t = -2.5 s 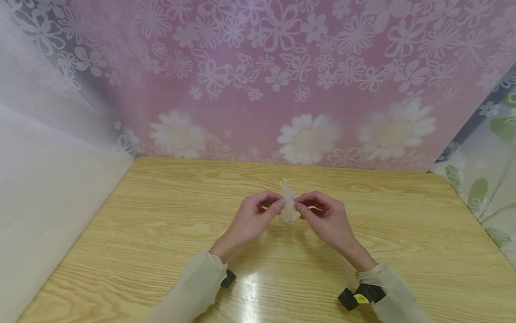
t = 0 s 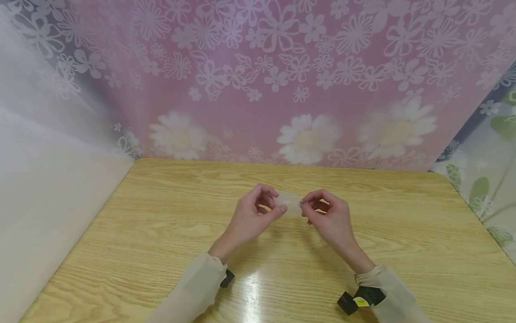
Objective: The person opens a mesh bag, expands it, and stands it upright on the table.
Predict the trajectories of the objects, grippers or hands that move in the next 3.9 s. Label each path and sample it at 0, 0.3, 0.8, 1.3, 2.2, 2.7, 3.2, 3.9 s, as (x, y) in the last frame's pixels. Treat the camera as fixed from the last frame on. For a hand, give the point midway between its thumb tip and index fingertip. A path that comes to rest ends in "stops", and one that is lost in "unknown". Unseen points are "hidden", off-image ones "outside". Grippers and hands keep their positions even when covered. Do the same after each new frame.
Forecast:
small white mesh drawstring bag: (289, 204) (289, 201) (288, 204) (288, 197) (289, 192) stops

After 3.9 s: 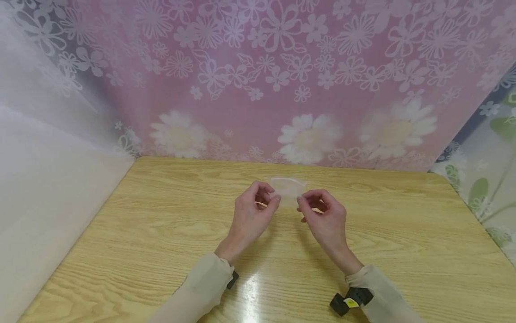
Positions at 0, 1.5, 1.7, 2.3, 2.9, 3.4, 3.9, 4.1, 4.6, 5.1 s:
left hand: (283, 195) (281, 196) (281, 193) (279, 192) (283, 196) (284, 195) (287, 203) (291, 204) (285, 198) (292, 203)

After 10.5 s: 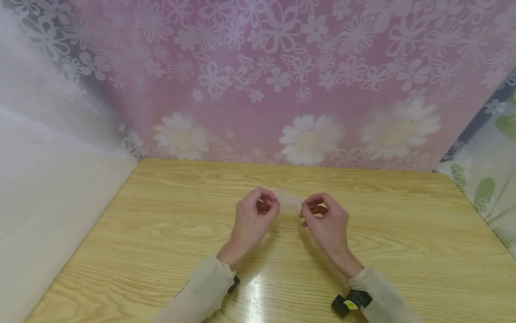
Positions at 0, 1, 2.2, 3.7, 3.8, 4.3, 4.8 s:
small white mesh drawstring bag: (289, 203) (288, 196) (291, 198) (290, 190) (292, 192) (295, 196) (295, 198)
left hand: (282, 203) (282, 203) (292, 207) (278, 190) (279, 191) (282, 194) (282, 195)
right hand: (308, 204) (310, 199) (308, 200) (316, 202) (319, 200) stops

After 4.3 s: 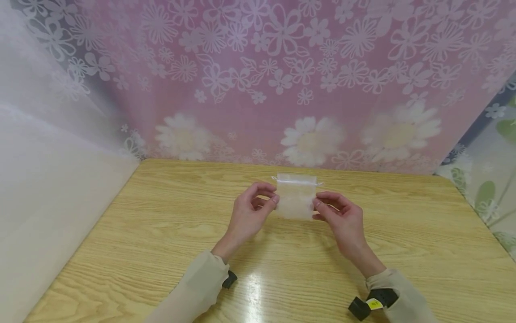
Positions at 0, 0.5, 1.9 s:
small white mesh drawstring bag: (296, 197) (296, 199) (293, 213)
left hand: (283, 195) (283, 196) (282, 214)
right hand: (320, 198) (321, 199) (316, 214)

